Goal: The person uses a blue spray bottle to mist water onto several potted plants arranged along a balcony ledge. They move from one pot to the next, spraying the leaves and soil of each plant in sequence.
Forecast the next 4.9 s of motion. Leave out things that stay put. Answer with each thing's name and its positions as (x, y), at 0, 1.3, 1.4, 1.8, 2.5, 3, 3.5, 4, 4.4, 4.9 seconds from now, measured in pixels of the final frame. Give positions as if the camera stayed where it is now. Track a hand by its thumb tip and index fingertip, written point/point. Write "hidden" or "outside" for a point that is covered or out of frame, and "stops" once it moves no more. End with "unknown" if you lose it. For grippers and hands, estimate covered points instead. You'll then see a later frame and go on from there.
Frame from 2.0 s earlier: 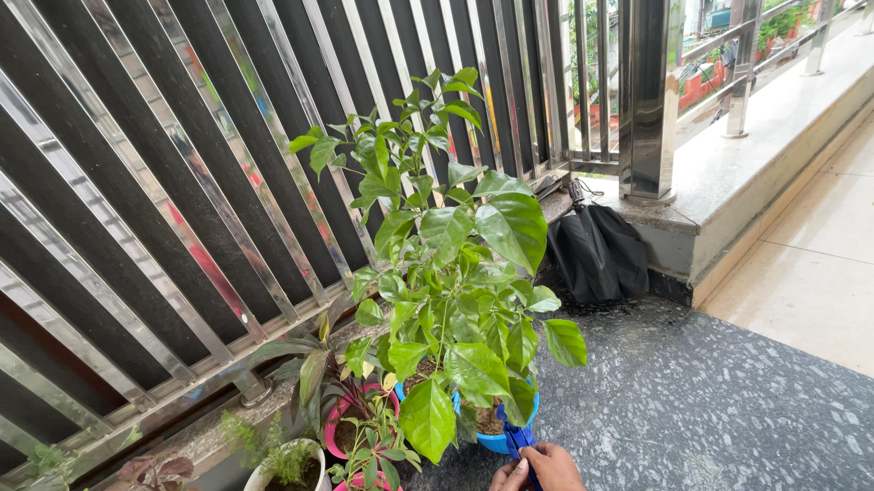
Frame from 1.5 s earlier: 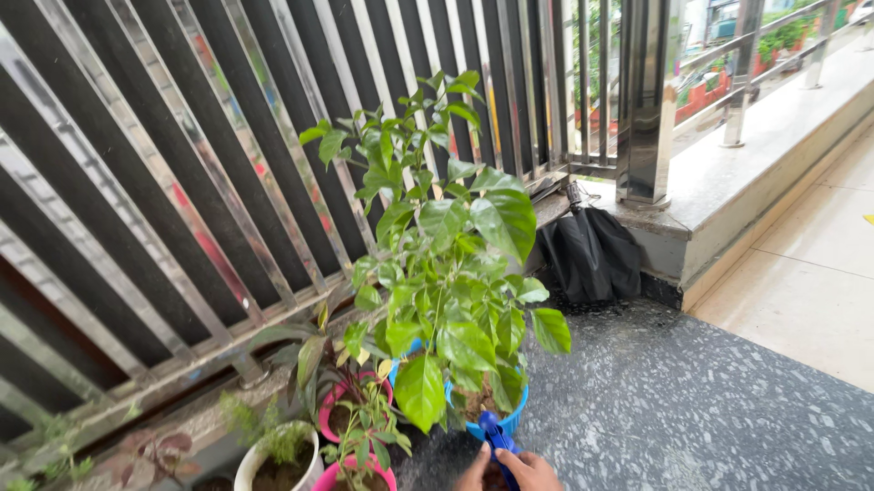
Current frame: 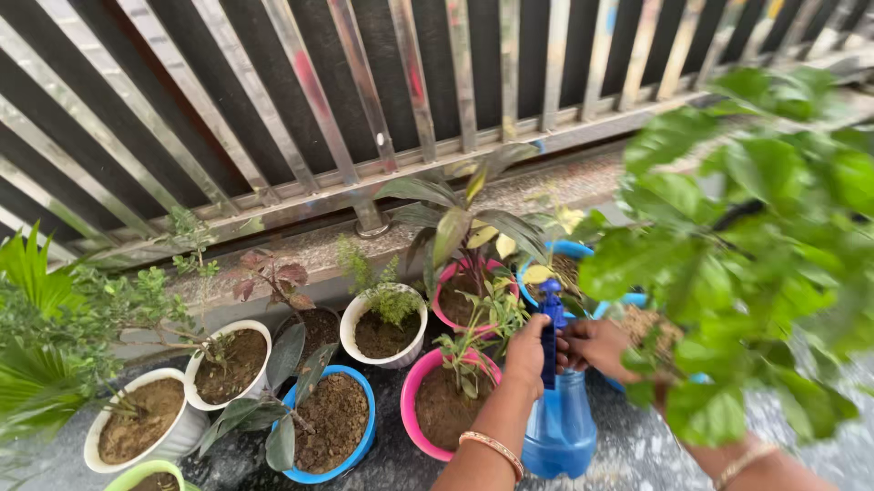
blue spray bottle: (557, 402) (572, 372) stops
left hand: (542, 315)/(556, 332) (567, 302)/(570, 314) stops
right hand: (562, 338)/(560, 346) (585, 358)/(583, 302) (585, 358)/(584, 304) (582, 355)/(581, 306) (579, 356)/(579, 310) (573, 354)/(572, 307) stops

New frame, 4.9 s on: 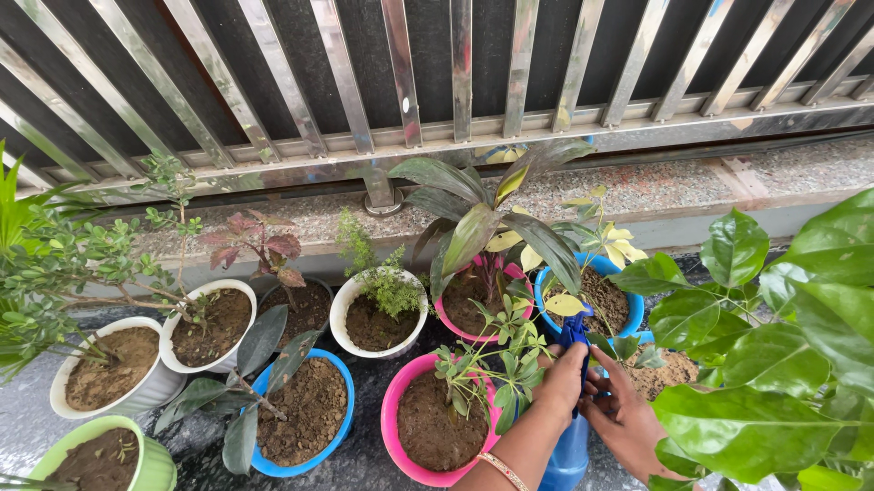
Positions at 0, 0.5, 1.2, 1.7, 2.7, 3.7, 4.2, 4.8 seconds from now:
blue spray bottle: (574, 424) (573, 425) (558, 436) (557, 434) (557, 432) (561, 434) (583, 436) outside
left hand: (584, 342)/(584, 355) (584, 345)/(585, 357) (543, 344)/(552, 359) (536, 339)/(548, 356) (533, 341)/(550, 364) (547, 345)/(555, 362) (589, 357)/(594, 367) (472, 469)/(490, 478)
right hand: (581, 407)/(594, 352) (582, 407)/(596, 349) (557, 410)/(555, 343) (554, 413)/(553, 343) (555, 413)/(552, 344) (564, 416)/(566, 347) (580, 410)/(601, 354) outside/(485, 472)

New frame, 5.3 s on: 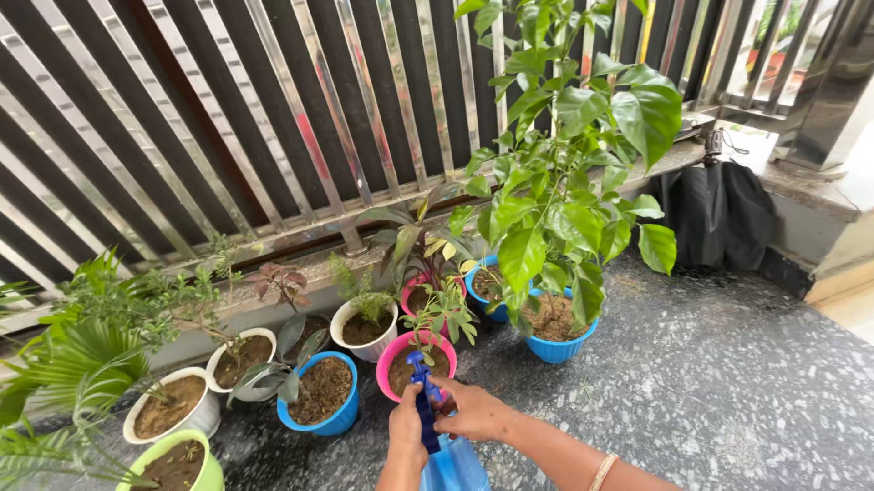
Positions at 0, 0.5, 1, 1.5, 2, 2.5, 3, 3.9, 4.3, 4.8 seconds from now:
blue spray bottle: (440, 445) (443, 436) (435, 439) (435, 427) stops
right hand: (438, 431)/(432, 379) (443, 428)/(438, 372) (437, 442)/(430, 385) (438, 438)/(431, 385) (439, 437)/(432, 382) (442, 437)/(435, 383) (445, 441)/(437, 389) (453, 445)/(440, 394) stops

